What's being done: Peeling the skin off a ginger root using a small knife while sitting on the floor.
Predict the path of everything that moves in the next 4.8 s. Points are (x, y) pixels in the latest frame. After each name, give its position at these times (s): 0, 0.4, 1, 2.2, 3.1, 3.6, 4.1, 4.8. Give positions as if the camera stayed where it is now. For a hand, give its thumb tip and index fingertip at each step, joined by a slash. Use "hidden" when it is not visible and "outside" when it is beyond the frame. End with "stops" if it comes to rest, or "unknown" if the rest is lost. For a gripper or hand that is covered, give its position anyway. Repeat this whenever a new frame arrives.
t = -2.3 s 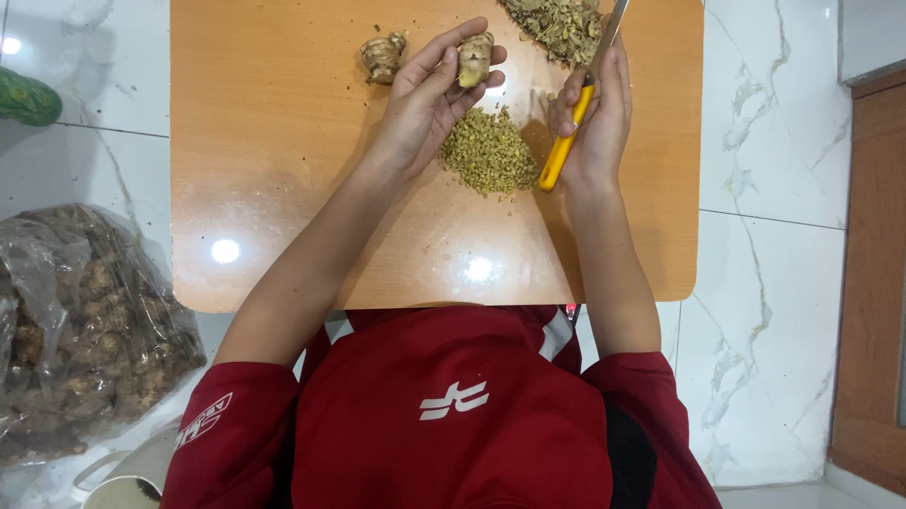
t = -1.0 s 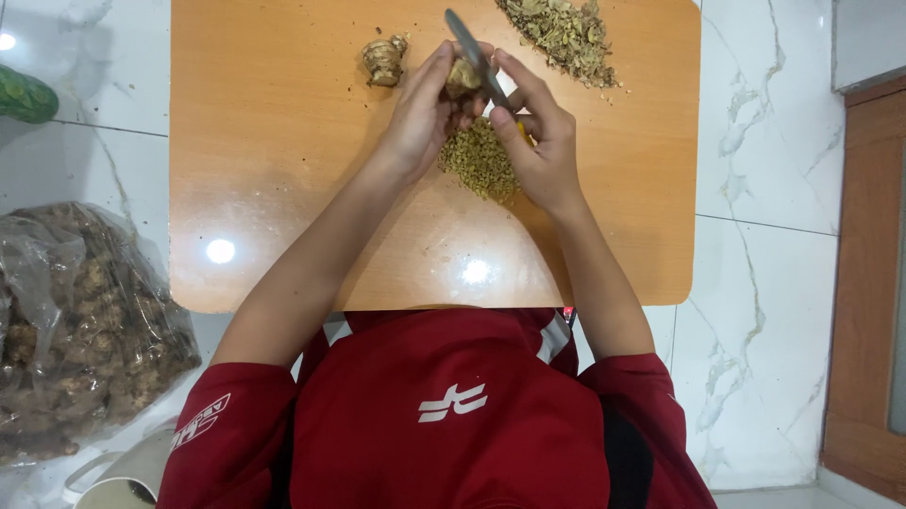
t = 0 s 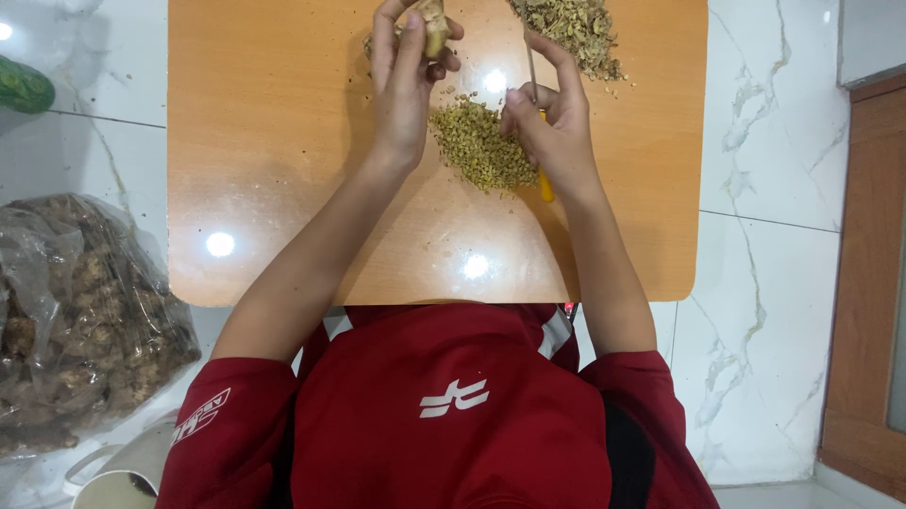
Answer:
partly peeled ginger root: (432, 28) (469, 30) (473, 40) (480, 36) (485, 51) stops
small yellow-handled knife: (537, 105) (545, 110) (495, 109) (495, 107) (493, 107) (494, 109) (494, 107) (495, 100)
left hand: (416, 23)/outside (458, 40)/(457, 3) (457, 44)/(467, 4) (455, 40)/(481, 10) (461, 42)/(491, 27) (465, 48)/(492, 31) (466, 51)/(491, 37) (466, 53)/(486, 36)
right hand: (508, 93)/(531, 33) (577, 66)/(516, 33) (499, 114)/(494, 50) (486, 114)/(490, 57) (484, 117)/(483, 80) (485, 119)/(487, 82) (486, 118)/(490, 84) (484, 113)/(490, 73)

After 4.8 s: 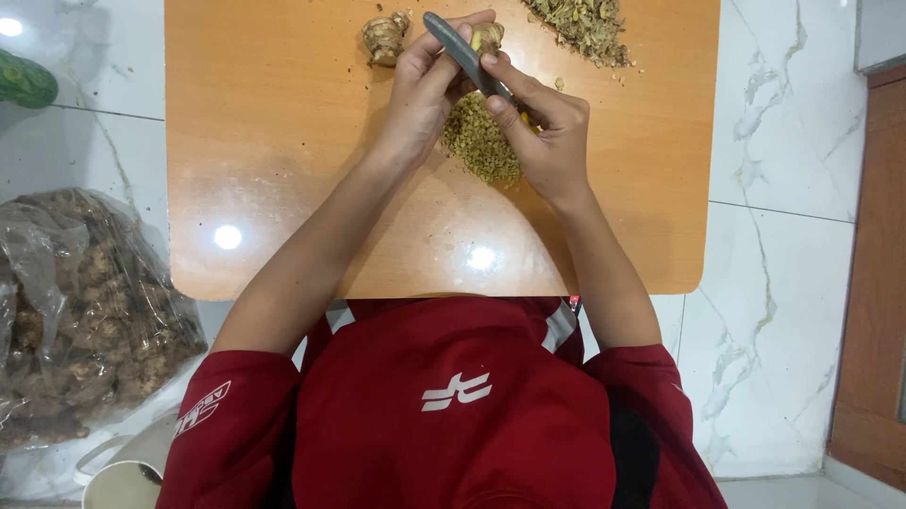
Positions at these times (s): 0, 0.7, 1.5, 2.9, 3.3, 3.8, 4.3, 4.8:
left hand: (466, 40)/(486, 22) (465, 37)/(488, 19) (466, 45)/(483, 29) (480, 50)/(492, 20) (481, 55)/(493, 18) (487, 61)/(496, 25) (475, 48)/(498, 31) (480, 54)/(496, 23)
right hand: (484, 104)/(491, 62) (482, 109)/(489, 64) (484, 113)/(491, 69) (490, 104)/(495, 69) (493, 102)/(499, 69) (494, 103)/(499, 79) (480, 111)/(506, 49) (487, 107)/(507, 57)

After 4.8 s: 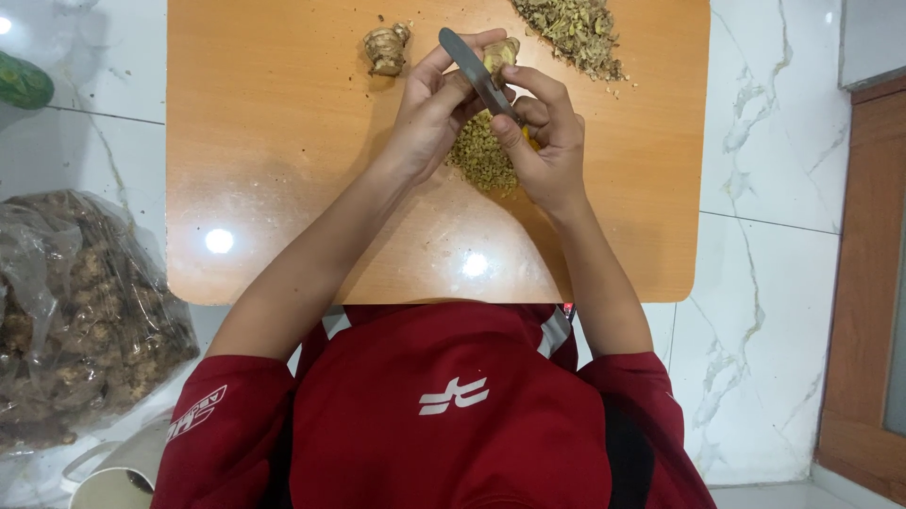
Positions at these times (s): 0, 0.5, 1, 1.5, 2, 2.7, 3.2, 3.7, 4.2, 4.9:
partly peeled ginger root: (498, 58) (499, 56) (494, 60) (486, 56) (495, 52) (497, 56) (483, 46) (481, 47) (482, 48) (488, 51)
small yellow-handled knife: (503, 109) (505, 105) (513, 105) (595, 86) (602, 86) (555, 104) (503, 105) stops
left hand: (482, 68)/(498, 38) (486, 74)/(495, 31) (475, 60)/(495, 36) (462, 47)/(493, 29) (496, 86)/(488, 20) (496, 80)/(488, 35) (459, 50)/(472, 21) (461, 50)/(473, 23) (461, 51)/(474, 27) (466, 59)/(480, 33)
right hand: (489, 118)/(509, 71) (496, 115)/(507, 79) (516, 107)/(509, 72) (628, 58)/(617, 22) (635, 58)/(620, 26) (564, 67)/(558, 23) (499, 113)/(504, 57) (494, 116)/(503, 60) (491, 116)/(503, 55) (493, 115)/(499, 69)

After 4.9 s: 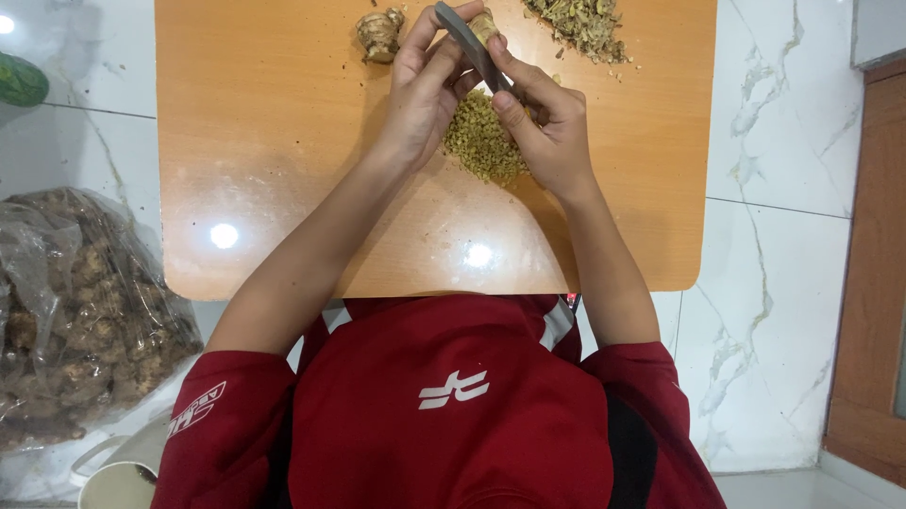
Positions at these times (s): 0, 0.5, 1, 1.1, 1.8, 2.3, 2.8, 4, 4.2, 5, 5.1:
partly peeled ginger root: (483, 31) (484, 43) (481, 41) (481, 40) (484, 43) (487, 43) stops
left hand: (459, 40)/(474, 12) (463, 38)/(478, 19) (459, 34)/(484, 17) (460, 33)/(483, 12) (465, 41)/(483, 23) (471, 47)/(486, 20) (474, 53)/(487, 22) (476, 61)/(487, 25) (482, 59)/(494, 22) (473, 56)/(485, 19) (475, 55)/(485, 22)
right hand: (489, 100)/(495, 50) (507, 91)/(501, 48) (485, 110)/(505, 32) (488, 109)/(504, 31) (485, 108)/(502, 41) (487, 106)/(504, 45) (488, 104)/(503, 47) (494, 102)/(507, 58) stops

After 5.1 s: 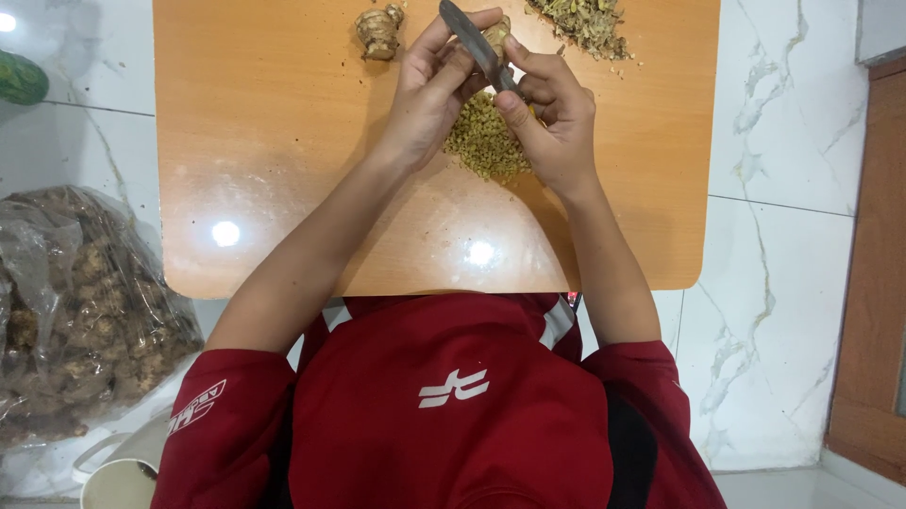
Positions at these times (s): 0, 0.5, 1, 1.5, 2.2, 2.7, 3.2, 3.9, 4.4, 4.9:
partly peeled ginger root: (494, 37) (500, 42) (504, 59) (497, 36) (494, 34) (497, 41) stops
small yellow-handled knife: (505, 85) (510, 81) (537, 74) (610, 60) (520, 73) (518, 92) stops
left hand: (477, 50)/(487, 17) (483, 55)/(497, 21) (488, 54)/(503, 29) (483, 47)/(497, 2) (502, 73)/(496, 6) (506, 91)/(499, 9) (505, 91)/(502, 21) (507, 91)/(507, 31) (508, 91)/(508, 40) (508, 94)/(504, 21)
right hand: (495, 97)/(506, 51) (501, 95)/(512, 56) (540, 68)/(533, 50) (645, 27)/outside (512, 84)/(533, 14) (512, 104)/(517, 31) (514, 109)/(518, 37) (515, 105)/(519, 42) (517, 112)/(520, 43) (517, 112)/(519, 46)

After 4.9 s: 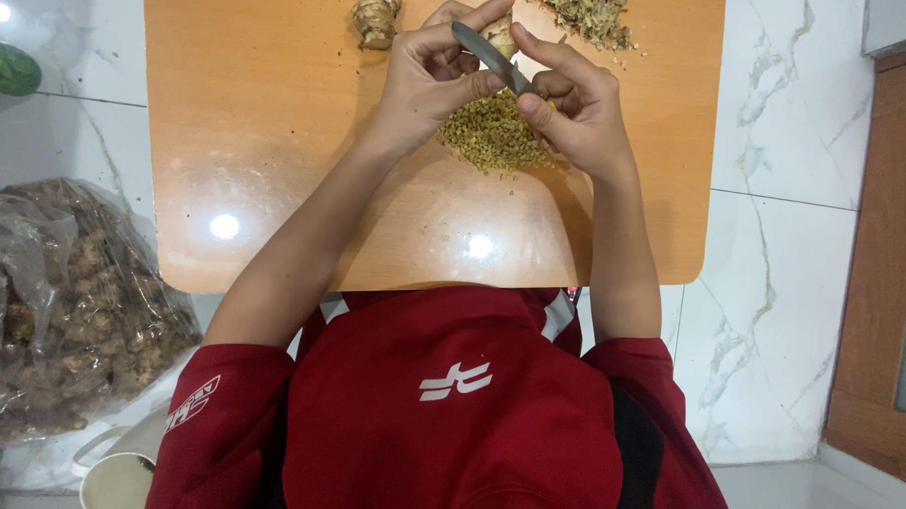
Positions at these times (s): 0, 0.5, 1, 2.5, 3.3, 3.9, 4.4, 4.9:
partly peeled ginger root: (497, 38) (498, 38) (498, 36) hidden (464, 9) (485, 8) (479, 28) (471, 37)
small yellow-handled knife: (522, 88) (525, 88) (527, 86) (523, 91) (643, 65) (516, 78) (550, 83) (585, 79)
left hand: (506, 85)/(502, 10) (507, 87)/(503, 13) (507, 83)/(506, 23) outside (481, 33)/outside (493, 52)/outside (496, 61)/outside (489, 59)/(473, 0)
right hand: (515, 104)/(518, 36) (515, 105)/(521, 37) (517, 104)/(519, 35) (487, 115)/(502, 17) (622, 33)/outside (510, 85)/(521, 1) (542, 61)/outside (605, 42)/outside

